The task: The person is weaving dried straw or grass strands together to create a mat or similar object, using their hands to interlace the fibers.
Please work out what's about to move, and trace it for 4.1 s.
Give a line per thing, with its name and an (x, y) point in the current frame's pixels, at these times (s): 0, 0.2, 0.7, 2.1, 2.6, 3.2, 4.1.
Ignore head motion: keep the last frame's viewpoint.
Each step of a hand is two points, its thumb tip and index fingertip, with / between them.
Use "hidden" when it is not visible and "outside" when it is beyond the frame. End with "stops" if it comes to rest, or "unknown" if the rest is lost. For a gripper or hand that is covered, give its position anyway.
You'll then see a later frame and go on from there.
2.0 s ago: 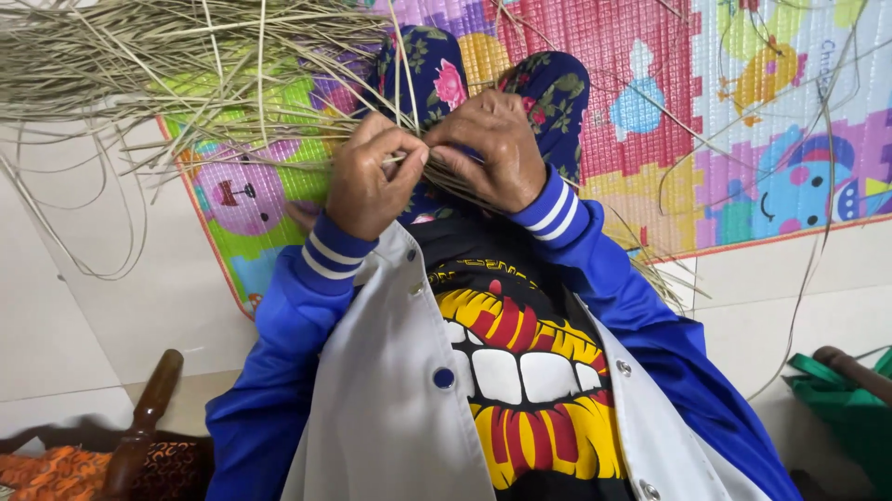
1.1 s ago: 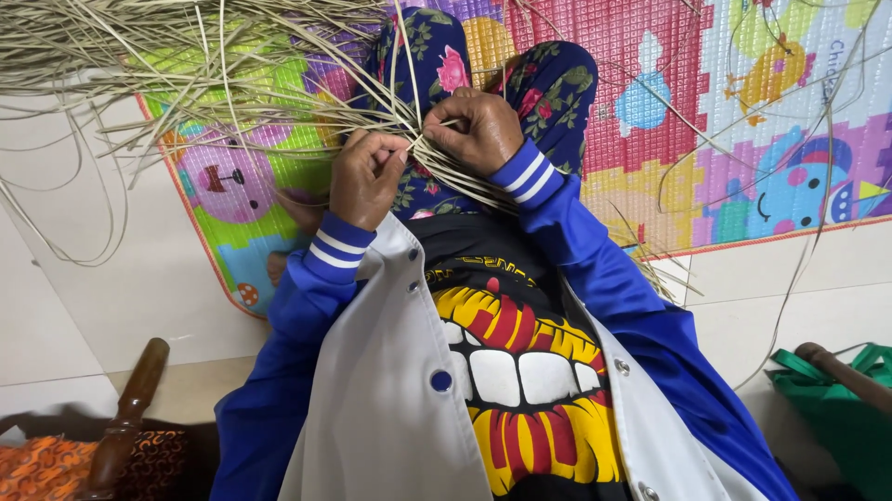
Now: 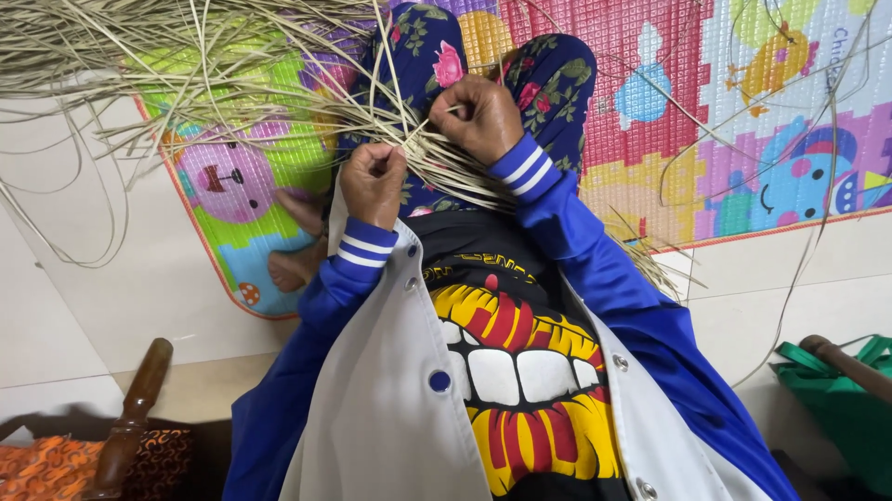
right hand: (435, 117)/(441, 118) (438, 106)/(443, 106) (411, 142)/(415, 138) (412, 164)/(418, 165) (420, 161)/(421, 157) (424, 165)/(442, 161) (428, 164)/(444, 168)

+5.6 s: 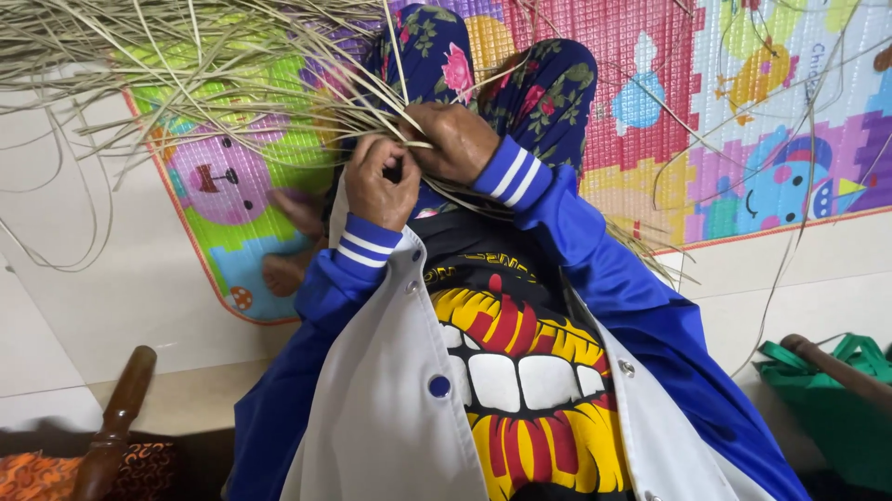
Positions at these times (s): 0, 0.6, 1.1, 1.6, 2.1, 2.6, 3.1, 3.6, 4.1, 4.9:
straw bundle with small woven knot: (407, 139) (408, 141) (410, 142) (410, 137) (404, 135) (413, 139) (418, 137) (426, 137) (434, 143) (442, 158)
left hand: (404, 154)/(403, 157) (409, 154)/(404, 149) (408, 150)/(406, 146) (408, 145)/(405, 145) (406, 145)/(408, 141) (409, 151)/(408, 149) (410, 139)/(405, 142) (407, 144)/(404, 148) (423, 148)/(419, 155) (266, 147)/(280, 160)
right hand: (406, 151)/(407, 137) (421, 164)/(425, 157) (427, 162)/(450, 154) (423, 158)/(437, 162) (408, 151)/(418, 150) (426, 132)/(438, 123) (426, 165)/(434, 160) (675, 200)/(682, 191) (485, 235)/(488, 193) (496, 184)/(495, 155)

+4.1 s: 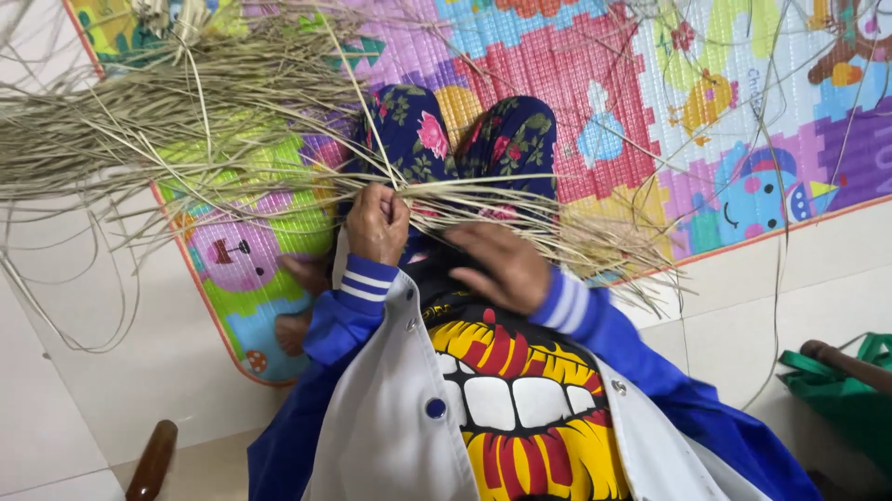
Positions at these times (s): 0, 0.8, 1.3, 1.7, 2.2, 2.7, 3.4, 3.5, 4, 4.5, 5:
straw bundle with small woven knot: (399, 192) (414, 206) (381, 238) (398, 233) (421, 211) (415, 270) stops
single long straw strand: (98, 351) (98, 351) (98, 351) (98, 351) (98, 351) (91, 330) (88, 372) (17, 409) (376, 303) (360, 299) (333, 300)
left hand: (397, 199)/(393, 205) (260, 215)/(274, 225) (324, 150)/(342, 158) outside (239, 64)/(227, 62) (187, 282)/(150, 269) (185, 269)/(178, 260) (239, 245)/(233, 243) (419, 218)/(418, 226) (301, 244)/(301, 237) (49, 244)/(52, 240)
right hand: (455, 267)/(452, 229) (473, 225)/(469, 200) (476, 227)/(471, 221) (505, 215)/(490, 203) (503, 221)/(487, 197) (506, 231)/(495, 174) (482, 199)/(471, 167) (468, 193)/(453, 178) (557, 169)/(541, 167) (669, 115)/(663, 147) outside/(874, 54)

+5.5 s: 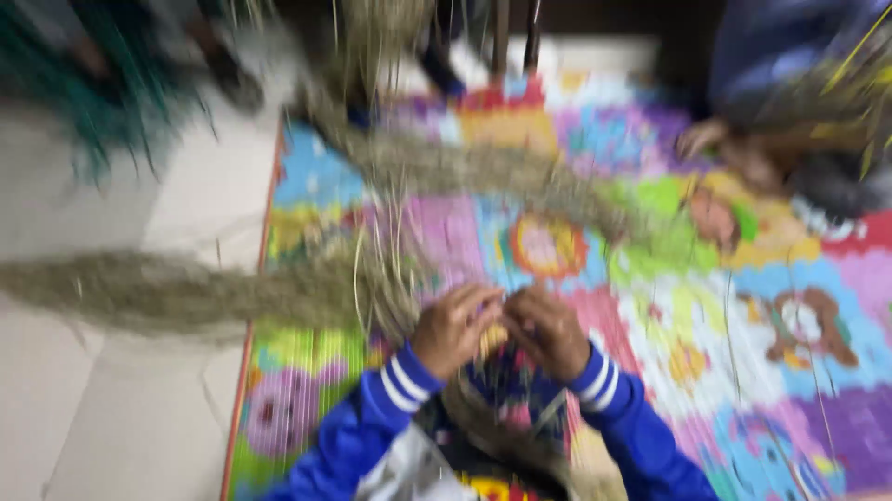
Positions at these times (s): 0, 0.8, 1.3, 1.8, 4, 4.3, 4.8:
straw bundle with small woven knot: (457, 397) (457, 397) (457, 397) (457, 397) (444, 389) (434, 389) (411, 404)
single long straw strand: (502, 303) (510, 341) (542, 310) (163, 380) (316, 406) (346, 384) hidden
left hand: (496, 306)/(505, 289) (484, 317)/(491, 313) (480, 322)/(484, 315) (155, 272)/(149, 258) (133, 387)/(117, 402) (228, 248)/(195, 236) (430, 45)/(364, 10)
right hand: (502, 313)/(503, 310) (507, 309)/(495, 294) (577, 256)/(565, 252) (623, 275)/(612, 276) (498, 435)/(491, 431) (481, 397)/(494, 364) (440, 428)/(430, 407)

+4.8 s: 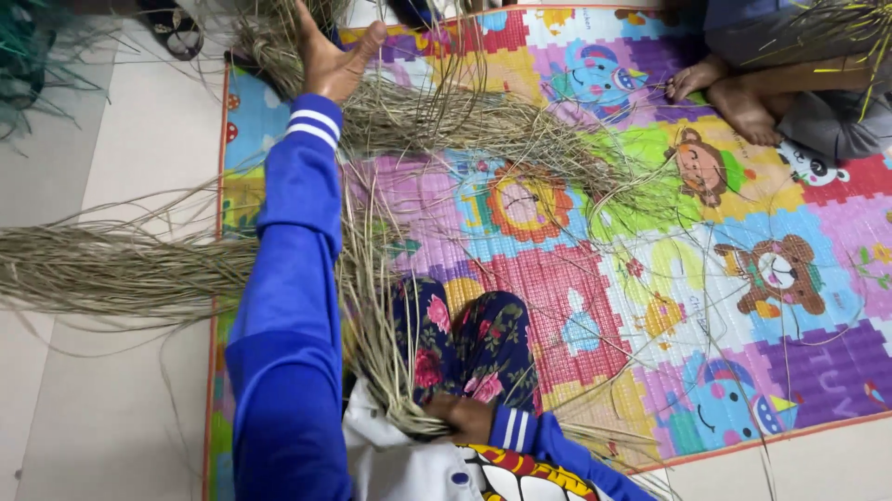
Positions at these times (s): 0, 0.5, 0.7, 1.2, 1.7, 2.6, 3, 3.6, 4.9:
straw bundle with small woven knot: (401, 411) (395, 432) (435, 410) stops
straw bundle with wider woven center: outside outside (367, 22) (470, 139) (541, 265) (585, 278) (572, 293) (565, 298) (531, 304)
left hand: (376, 32)/outside (413, 5)/outside outside (453, 108)/(473, 101) (571, 274)/(557, 281) (573, 262)/(543, 185) (579, 243)/(574, 226) (556, 223)/(561, 213) (533, 339)/(513, 269)
right hand: (433, 441)/(420, 419) (430, 443)/(419, 398) (448, 430)/(442, 393) (550, 298)/(547, 266) (512, 304)/(536, 243) (567, 294)/(562, 288) (566, 312)/(564, 316) (560, 322)/(556, 319) (528, 284)/(530, 287)

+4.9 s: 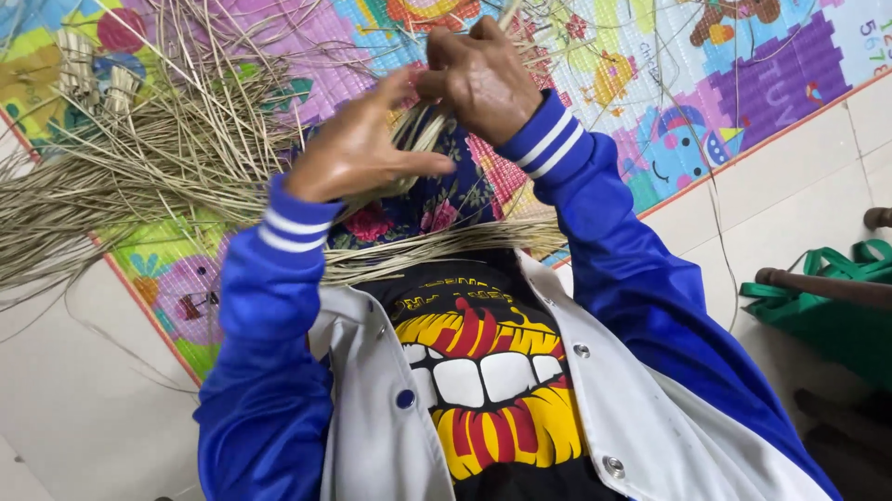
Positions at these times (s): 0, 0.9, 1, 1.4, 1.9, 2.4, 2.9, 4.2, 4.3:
straw bundle with wider woven center: (429, 118) (206, 27) (234, 49) (412, 172) (407, 165) (416, 189) (404, 169) stops
left hand: (443, 166)/(399, 67) outside/(51, 2) outside/(86, 29) (378, 135)/(386, 132) (348, 119)/(332, 116) (406, 192)/(389, 184) (409, 184)/(405, 188) (407, 180)/(405, 172) (405, 180)/(402, 174)
right hand: (430, 84)/(433, 88) (537, 78)/(533, 52) (640, 66)/(645, 35) (561, 221)/(564, 156) (450, 193)/(457, 150) (437, 211)/(453, 174) (439, 195)/(449, 171) (422, 166)/(422, 160) (423, 165)/(422, 160)

